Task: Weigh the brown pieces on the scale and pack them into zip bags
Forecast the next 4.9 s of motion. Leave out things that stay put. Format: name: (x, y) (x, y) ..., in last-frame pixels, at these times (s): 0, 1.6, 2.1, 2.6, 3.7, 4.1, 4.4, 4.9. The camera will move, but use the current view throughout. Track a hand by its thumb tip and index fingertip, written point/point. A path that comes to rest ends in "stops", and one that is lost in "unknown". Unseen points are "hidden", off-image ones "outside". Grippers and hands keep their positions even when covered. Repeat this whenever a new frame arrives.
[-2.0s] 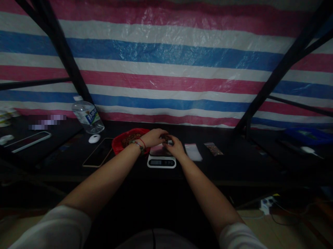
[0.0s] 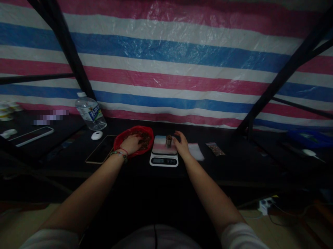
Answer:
handful of brown pieces: hidden hidden (139, 143) (138, 139) (163, 146) stops
left hand: (144, 144)/(144, 142) (141, 149)/(141, 146) (138, 147)/(141, 145) (139, 142)/(141, 140) (162, 146)/(164, 143) (146, 142)/(147, 142) (138, 148)/(138, 149) (138, 153)/(136, 151)
right hand: (173, 138)/(175, 132) (179, 154)/(182, 161) (179, 154)/(182, 161) (180, 154)/(183, 161) (179, 154)/(182, 161) (180, 154)/(182, 161) (185, 152)/(186, 151) (193, 153)/(195, 155)

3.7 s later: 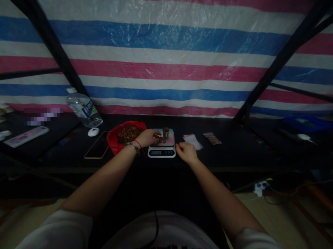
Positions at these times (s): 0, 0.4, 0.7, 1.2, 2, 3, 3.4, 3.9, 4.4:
left hand: (159, 139)/(161, 136) (142, 136)/(144, 136) (135, 142)/(135, 143) (136, 146)/(134, 145) (137, 146)/(139, 145) (138, 140)/(140, 141) (137, 145)/(140, 144) (136, 144)/(139, 144) (136, 141)/(139, 139)
right hand: (177, 145)/(179, 152) (177, 145)/(180, 152) (182, 143)/(183, 143) (190, 143)/(193, 146) (195, 137)/(192, 135) (190, 140)/(188, 138) stops

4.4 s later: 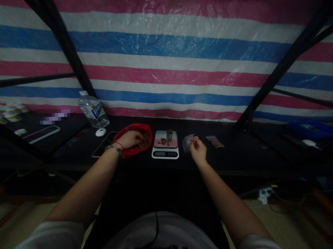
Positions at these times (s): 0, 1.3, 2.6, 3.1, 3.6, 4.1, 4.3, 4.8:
clear zip bag: (188, 142) (176, 144) (165, 153) (164, 152) (165, 154) (163, 147) (170, 137) (184, 128)
left hand: (141, 141)/(144, 140) (164, 142)/(166, 133) (165, 152)/(165, 155) (163, 156)/(162, 160) (166, 157)/(164, 162) (158, 145)/(159, 137) (157, 140)/(158, 136) (167, 149)/(165, 140)
right hand: (192, 143)/(190, 141) (184, 144)/(181, 145) (163, 157)/(158, 152) (168, 153)/(167, 157) (169, 157)/(163, 157) (173, 149)/(167, 148) (179, 142)/(175, 136) (189, 135)/(191, 125)

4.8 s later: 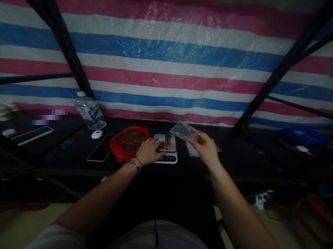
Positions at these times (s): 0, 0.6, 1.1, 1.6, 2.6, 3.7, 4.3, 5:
small clear cup: (168, 139) (168, 139) (168, 139) (169, 138) (164, 155) (182, 141) hidden hidden
clear zip bag: (184, 132) (166, 164) (153, 157) (150, 151) (157, 158) (139, 143) (141, 145) (148, 150)
left hand: (165, 153)/(164, 144) (167, 177)/(170, 151) (158, 162)/(157, 148) (156, 156)/(153, 144) (163, 166)/(160, 151) (145, 145)/(141, 136) (146, 147)/(143, 139) (151, 154)/(151, 145)
right hand: (189, 140)/(190, 130) (165, 166)/(161, 162) (175, 142)/(175, 138) (167, 140)/(169, 135) (163, 160)/(158, 146) (180, 143)/(179, 134) (160, 145)/(161, 141) (162, 146)/(162, 146)

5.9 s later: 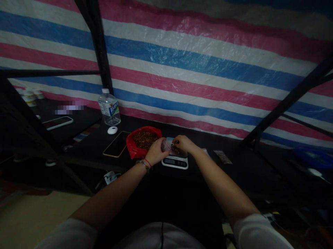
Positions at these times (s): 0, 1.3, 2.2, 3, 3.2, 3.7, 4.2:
right hand: (176, 144)/(172, 144) (173, 140)/(168, 139) (176, 150)/(173, 150) (176, 150)/(173, 149) (175, 150)/(173, 149) (167, 145)/(163, 144) (164, 145)/(163, 144)

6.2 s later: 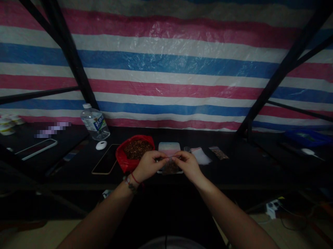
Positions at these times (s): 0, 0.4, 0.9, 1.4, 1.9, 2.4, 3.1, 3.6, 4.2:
small clear cup: (187, 149) (187, 149) (187, 149) (187, 149) (187, 149) (186, 151) (185, 142) stops
clear zip bag: (170, 164) (169, 165) (168, 160) (165, 159) (189, 135) (192, 140) stops
left hand: (169, 159)/(169, 161) (170, 161)/(170, 163) (163, 156)/(163, 158) (163, 152)/(163, 150) (142, 148)/(145, 147) (143, 154)/(141, 150) (150, 148)/(150, 146) (156, 150)/(153, 149) (153, 146)/(151, 149)
right hand: (172, 158)/(172, 158) (171, 160)/(170, 161) (174, 156)/(174, 159) (168, 163)/(168, 162) (196, 135)/(196, 137) (186, 151)/(186, 144) (182, 142)/(183, 138) stops

